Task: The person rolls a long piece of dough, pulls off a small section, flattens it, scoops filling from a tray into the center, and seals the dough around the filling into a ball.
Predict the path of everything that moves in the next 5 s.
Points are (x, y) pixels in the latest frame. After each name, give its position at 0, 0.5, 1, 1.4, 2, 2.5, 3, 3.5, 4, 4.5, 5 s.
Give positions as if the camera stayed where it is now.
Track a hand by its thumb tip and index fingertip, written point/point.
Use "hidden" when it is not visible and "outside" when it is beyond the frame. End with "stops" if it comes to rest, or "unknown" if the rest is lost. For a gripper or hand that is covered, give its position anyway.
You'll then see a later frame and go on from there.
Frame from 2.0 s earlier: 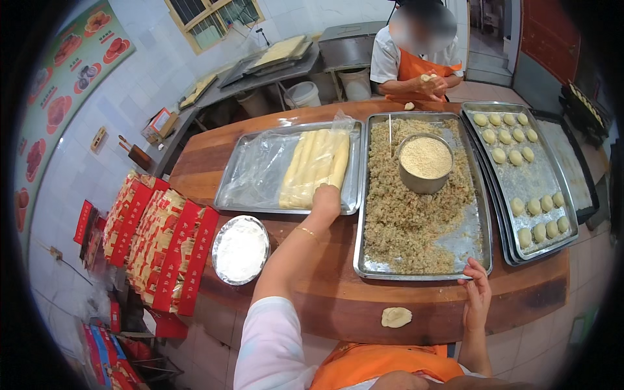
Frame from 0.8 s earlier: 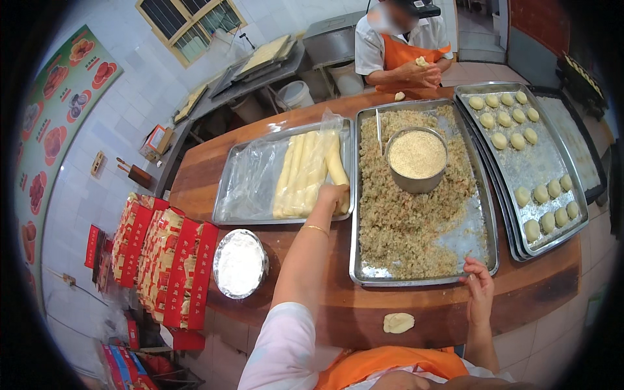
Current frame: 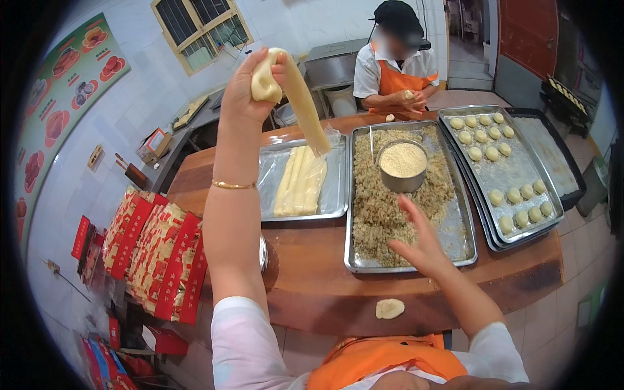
long dough log: (295, 93) (294, 283) (314, 320) (346, 312) (338, 317) (337, 314) (339, 315) (338, 306) (349, 310) stops
small round dough piece: (390, 309) (390, 309) (390, 309) (390, 309) (390, 309) (390, 309) (390, 309) (387, 302) (477, 293) stops
left hand: (264, 46)/(274, 52) (239, 273)/(248, 271) (371, 330)/(385, 328) (405, 300)/(432, 298) (301, 315)/(300, 298) (293, 296)/(287, 287) (262, 298)/(267, 290) (341, 310)/(342, 292) (382, 312)/(384, 297) (381, 315)/(385, 302) (379, 319)/(382, 301)
right hand: (393, 240)/(404, 199) (360, 293)/(355, 276) (292, 279)/(274, 264) (386, 309)/(400, 310) (391, 333)/(397, 321) (395, 333)/(395, 321) (418, 327)/(415, 313) (390, 302)/(388, 292) (484, 290)/(488, 283) (432, 297)/(421, 286) (380, 322)/(385, 297)

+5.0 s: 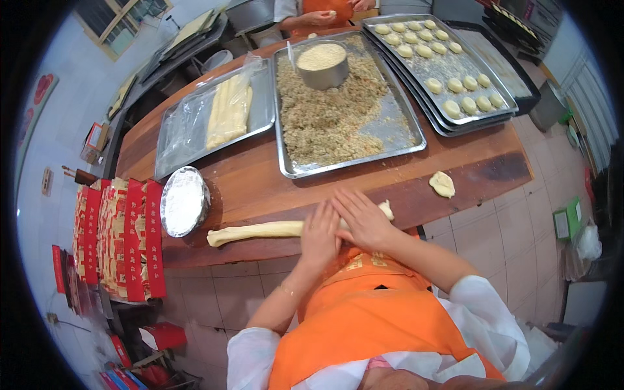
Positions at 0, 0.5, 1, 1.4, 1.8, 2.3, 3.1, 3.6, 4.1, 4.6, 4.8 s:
long dough log: (300, 228) (296, 227) (307, 235) (304, 212) (301, 224) (289, 229) (307, 223) (307, 223) (311, 224) (321, 224) (321, 224)
left hand: (339, 229)/(336, 208) (340, 239)/(329, 208) (296, 255)/(289, 231) (282, 219)/(265, 196) (245, 237)/(228, 230) (297, 239)/(285, 226) (307, 233)/(300, 216) (400, 219)/(399, 205) (406, 218)/(402, 212) (341, 227)/(335, 221) (286, 234)/(280, 228)
right hand: (339, 231)/(335, 200) (364, 226)/(352, 196) (311, 260)/(294, 231) (309, 219)/(298, 188) (297, 237)/(301, 223) (353, 231)/(354, 214) (407, 215)/(405, 206) (405, 209)/(407, 198) (413, 212)/(412, 200) (440, 198)/(435, 196) (443, 196)/(439, 195)

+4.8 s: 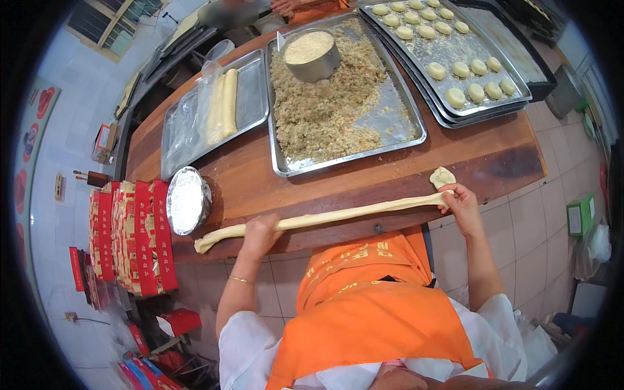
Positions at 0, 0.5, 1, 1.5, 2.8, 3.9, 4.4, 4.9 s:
long dough log: (320, 218) (307, 222) (308, 219) (307, 221) (292, 221) stops
small round dough piece: (443, 177) (443, 177) (443, 177) (443, 177) (400, 186) (366, 201) (357, 189) (365, 196)
left hand: (284, 230)/(277, 226) (276, 216)/(272, 199) (402, 215)/(397, 213) (405, 215)/(404, 212) (355, 187)/(357, 185) (398, 188)/(418, 165) (400, 191)/(410, 163) (359, 192)/(375, 178)
right hand: (443, 193)/(440, 191) (406, 212)/(404, 208) (410, 221)/(409, 204) (417, 218)/(421, 217) (408, 181)/(411, 177) (430, 186)/(428, 177) (426, 209)/(423, 203) (410, 219)/(407, 215)

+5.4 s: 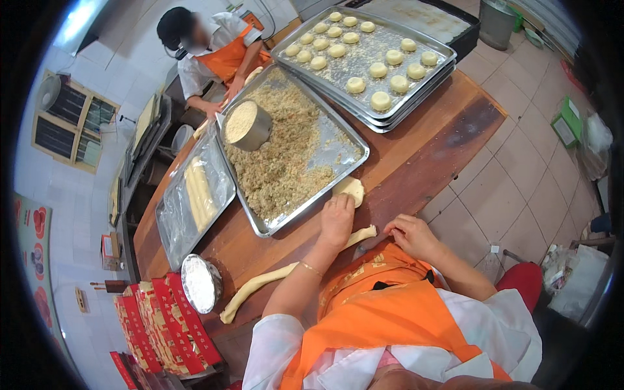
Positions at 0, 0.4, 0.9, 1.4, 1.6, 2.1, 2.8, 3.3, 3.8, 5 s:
small round dough piece: (348, 192) (353, 181) (370, 183) (350, 206) (332, 210) (305, 240) (300, 241) (305, 231) (301, 228) (299, 211)
left hand: (349, 206)/(351, 197) (348, 193)/(350, 187) (368, 199)/(370, 190) (345, 207)/(344, 200) (321, 214)/(324, 195) (296, 241)/(301, 224) (292, 242)/(296, 225) (297, 231)/(303, 214) (293, 227)/(299, 209) (290, 211)/(297, 194)
right hand: (395, 230)/(391, 229) (402, 226)/(397, 226) (407, 228)/(403, 228) (398, 207)/(393, 206) (358, 171)/(354, 165) (327, 168)/(320, 150) (318, 166)/(312, 147) (319, 147)/(328, 141) (310, 131)/(318, 143) (302, 140)/(311, 145)

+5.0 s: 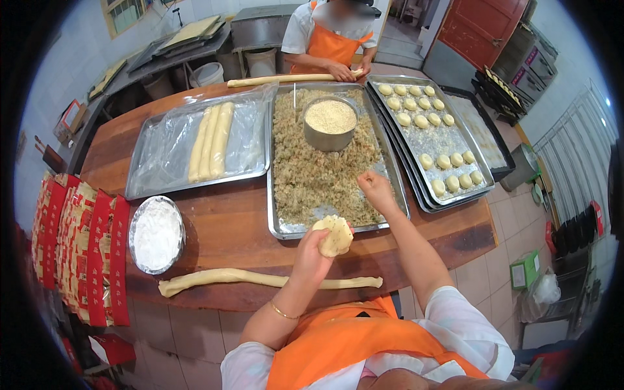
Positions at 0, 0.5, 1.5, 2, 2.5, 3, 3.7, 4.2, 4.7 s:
small round dough piece: (332, 236) (343, 210) (338, 202) (343, 205) (348, 207) (345, 213) (340, 219) (324, 178) (339, 206)
handful of crumbly filling: hidden (357, 182) (340, 201) (344, 206) (350, 208) (347, 211) hidden hidden (339, 206)
left hand: (325, 230)/(337, 219) (337, 201)/(341, 194) (322, 184)/(342, 177) (326, 183)/(335, 188) (332, 186)/(345, 186) (330, 194)/(343, 193) (329, 202)/(337, 202) (311, 167)/(320, 166) (323, 190)/(337, 185)
right hand: (359, 173)/(360, 182) (361, 181)/(357, 177) (345, 200)/(345, 191) (347, 200)/(346, 171) (356, 189)/(350, 166) (343, 214)/(339, 189) (338, 230)/(330, 201) (349, 186)/(351, 156) (340, 214)/(338, 184)

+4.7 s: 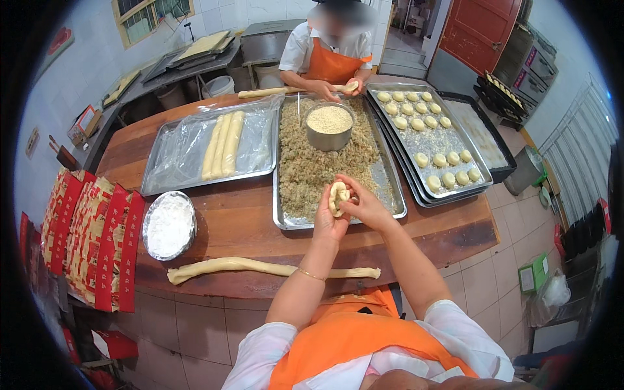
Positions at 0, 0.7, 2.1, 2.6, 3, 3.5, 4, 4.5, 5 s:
small round dough piece: (338, 199) (344, 221) (363, 240) (355, 245) (361, 249) (359, 248) (359, 248) (341, 244) hidden
handful of crumbly filling: (338, 199) (346, 220) hidden hidden hidden hidden hidden hidden hidden
left hand: (325, 185)/(337, 181) (329, 210)/(351, 201) (346, 234)/(369, 222) (344, 239)/(368, 221) (342, 240)/(374, 227) (354, 248)/(377, 236) (352, 248)/(372, 228) (338, 246)/(347, 232) (363, 235)/(371, 236)
right hand: (339, 205)/(338, 179) (334, 246)/(332, 200) (364, 241)/(340, 214) (360, 241)/(339, 229) (362, 236)/(339, 242) (361, 239)/(337, 239) (364, 236)/(337, 241) (330, 246)/(315, 240) (385, 256)/(362, 247)

